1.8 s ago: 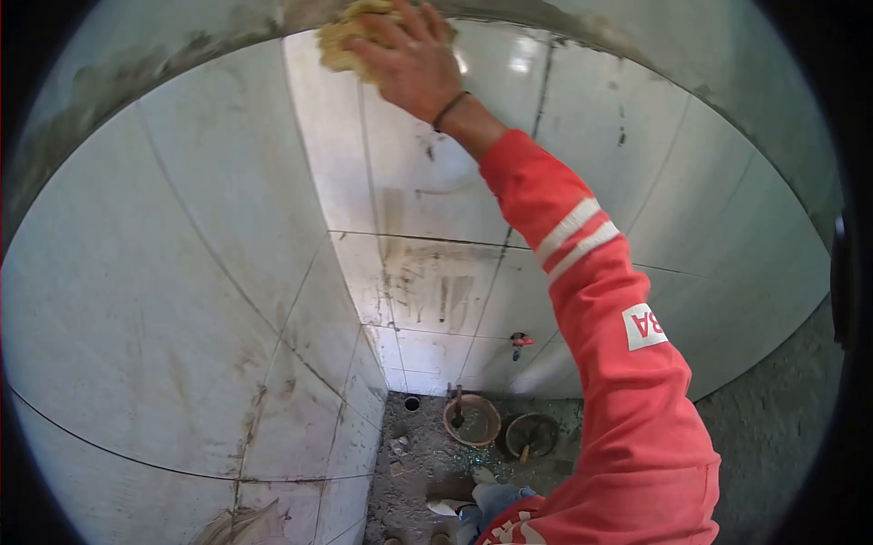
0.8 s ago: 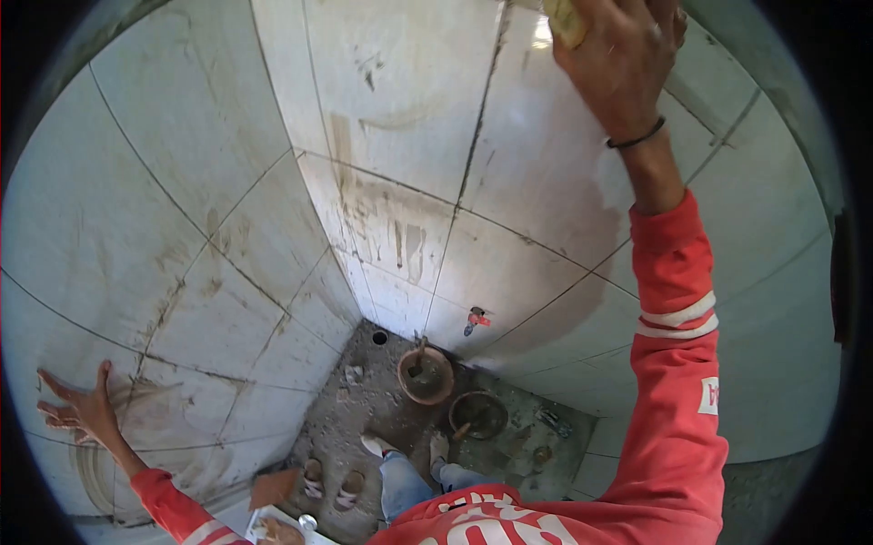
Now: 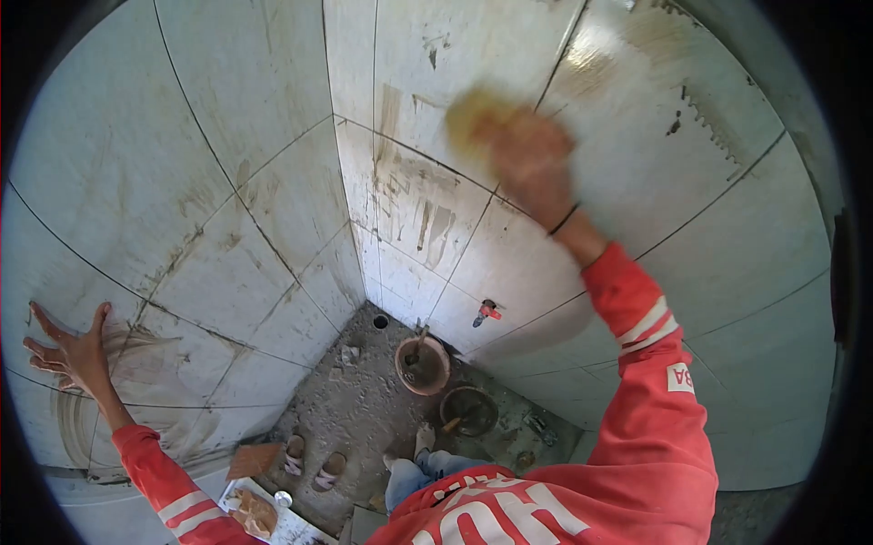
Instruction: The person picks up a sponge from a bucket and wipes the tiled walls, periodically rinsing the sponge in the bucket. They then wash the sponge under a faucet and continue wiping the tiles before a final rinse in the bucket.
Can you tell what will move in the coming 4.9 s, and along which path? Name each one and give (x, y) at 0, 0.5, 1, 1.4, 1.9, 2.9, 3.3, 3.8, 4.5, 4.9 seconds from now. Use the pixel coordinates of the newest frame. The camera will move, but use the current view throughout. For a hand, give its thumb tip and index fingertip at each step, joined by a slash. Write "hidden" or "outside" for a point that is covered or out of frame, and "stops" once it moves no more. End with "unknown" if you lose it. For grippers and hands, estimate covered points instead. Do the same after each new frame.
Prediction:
yellow sponge: (484, 125) (614, 28) (440, 312) (414, 399) (426, 367) (428, 367) (433, 367) (432, 346) (349, 231) (218, 188)
left hand: (95, 300)/(34, 299) (95, 300)/(34, 300) (126, 308)/(84, 309) (338, 394)/(336, 377) (403, 365)/(402, 363) (416, 365)/(412, 363) (414, 360)/(410, 360) (436, 338)/(434, 342) (230, 294)/(214, 281) (62, 343)/(34, 350)
right hand: (499, 157)/(485, 138) (598, 20)/outside (437, 321)/(445, 307) (412, 391)/(414, 394) (421, 367)/(433, 364) (415, 371)/(425, 361) (430, 364)/(437, 358) (442, 340)/(437, 344) (372, 224)/(363, 220) (189, 220)/(215, 176)

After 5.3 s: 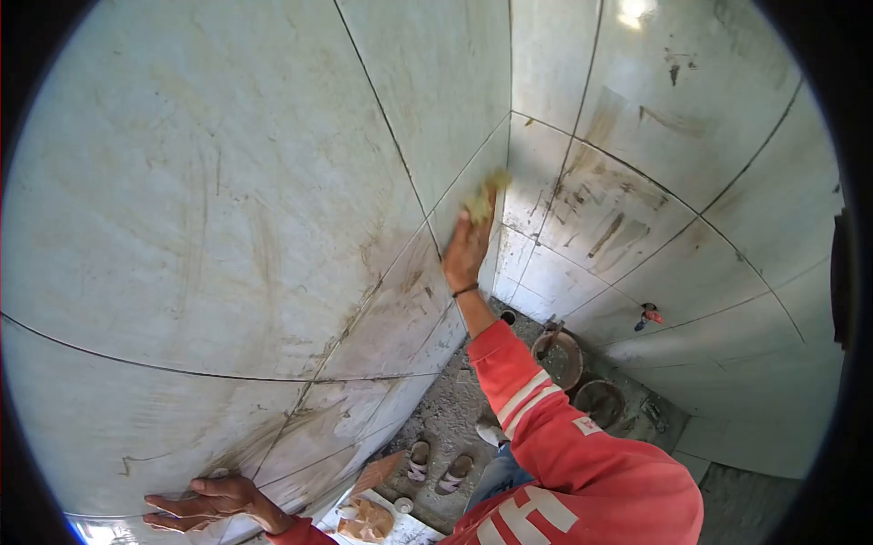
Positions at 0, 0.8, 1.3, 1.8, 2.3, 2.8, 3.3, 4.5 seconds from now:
yellow sponge: (486, 195) (507, 227) (510, 177) outside hidden (188, 463) (159, 458) (460, 248)
left hand: (192, 487)/(144, 495) (200, 478)/(149, 492) (194, 443)/(149, 466) (192, 463)/(154, 489) (188, 466)/(157, 492) (300, 524)/(270, 522) (392, 521)/(385, 515) (179, 449)/(129, 466)
right hand: (469, 209)/(488, 191) (496, 228)/(503, 217) (499, 188)/(509, 170) outside unknown

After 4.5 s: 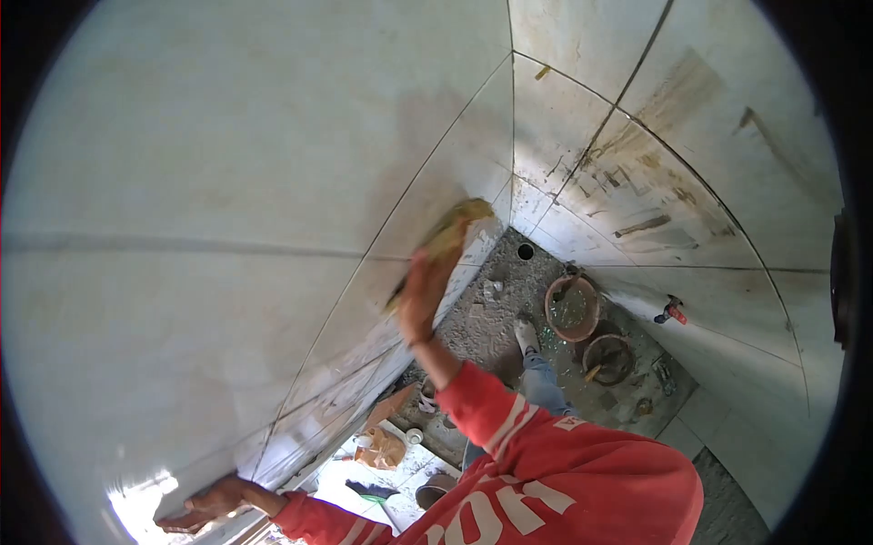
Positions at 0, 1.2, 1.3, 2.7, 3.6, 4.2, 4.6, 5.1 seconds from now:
yellow sponge: (443, 241) (490, 214) (491, 180) outside (313, 439) (376, 400) (371, 399) (337, 440)
left hand: (184, 508)/(157, 514) (181, 501)/(161, 508) (192, 467)/(178, 487) outside (313, 452)/(309, 455) (366, 409)/(370, 411) (363, 406)/(361, 411) (326, 439)/(328, 446)
right hand: (427, 253)/(458, 225) (487, 194)/(490, 193) (480, 175)/(496, 165) (169, 544)/(135, 486) (555, 255)/(554, 249) (529, 276)/(531, 274) (544, 281)/(545, 280) (526, 281)/(527, 279)

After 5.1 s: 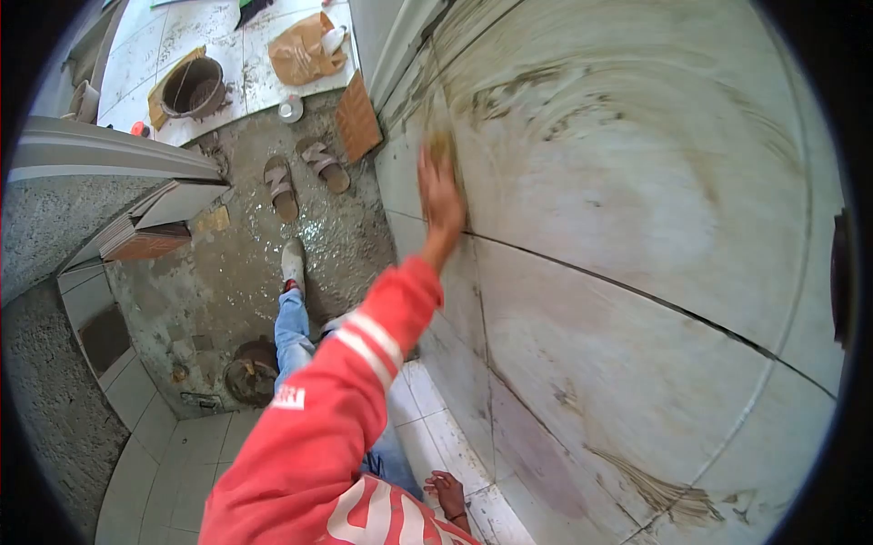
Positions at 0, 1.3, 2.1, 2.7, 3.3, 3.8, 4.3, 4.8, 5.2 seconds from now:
yellow sponge: (443, 157) (678, 520) (620, 490) (553, 427) (499, 394) (329, 396) (321, 365) (325, 378) (324, 373)
left hand: (469, 151)/(443, 119) (685, 521)/(727, 478) (611, 493)/(629, 514) (543, 427)/(560, 441) (487, 394)/(493, 413) (340, 391)/(336, 386) (356, 381)/(364, 376) (361, 368)/(372, 367) (356, 373)/(367, 373)
right hand: (436, 477)/(434, 472) (453, 465)/(450, 462) (342, 482)/(341, 476) (292, 448)/(287, 442) (316, 411)/(316, 406) (330, 394)/(341, 398) (317, 369)/(331, 380) (318, 382)/(322, 387) (323, 372)/(332, 379)

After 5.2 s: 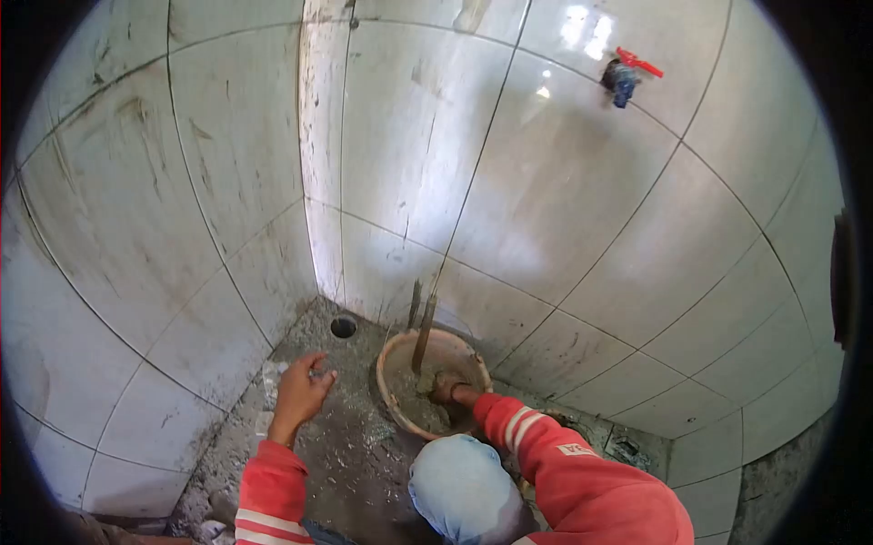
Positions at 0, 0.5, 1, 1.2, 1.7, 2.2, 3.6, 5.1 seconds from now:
yellow sponge: (434, 395) (445, 375) (437, 373) (440, 355) (428, 8) hidden hidden hidden
left hand: (333, 375)/(322, 357) (451, 351)/(431, 343) (432, 356)/(432, 365) (437, 342)/(427, 348) outside/(400, 11) unknown
right hand: (432, 398)/(435, 377) (442, 362)/(432, 358) (424, 376)/(439, 367) (431, 349)/(440, 348) unknown

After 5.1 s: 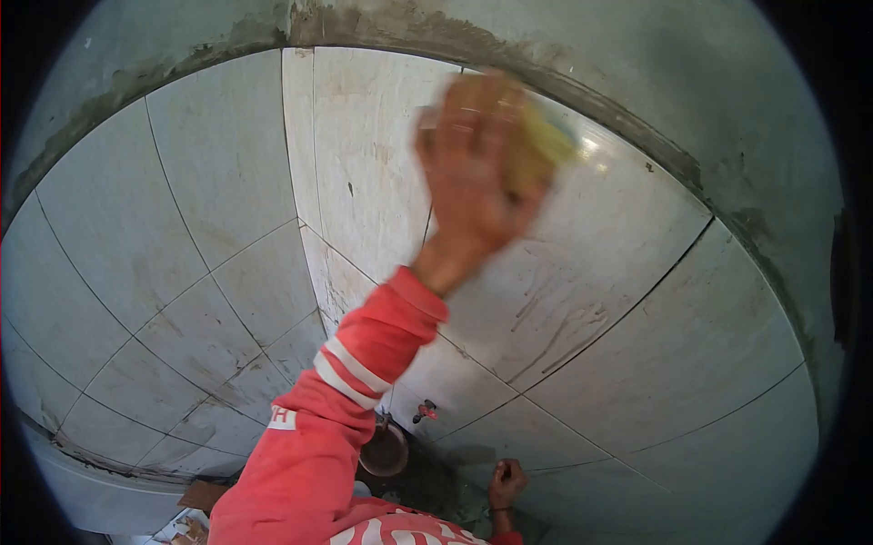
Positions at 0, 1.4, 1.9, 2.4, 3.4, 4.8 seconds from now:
yellow sponge: (532, 140) (544, 118) (464, 76) (755, 314) (294, 54) (359, 198)
left hand: (547, 167)/(522, 90) (556, 144)/(543, 74) (485, 89)/(463, 45) (765, 365)/(790, 308) (301, 56)/(284, 39) (371, 213)/(344, 185)
right hand: (502, 463)/(502, 467) (515, 519)/(516, 521) (516, 506)/(514, 511) (507, 513)/(501, 519) (464, 478)/(473, 485) (481, 486)/(478, 496)

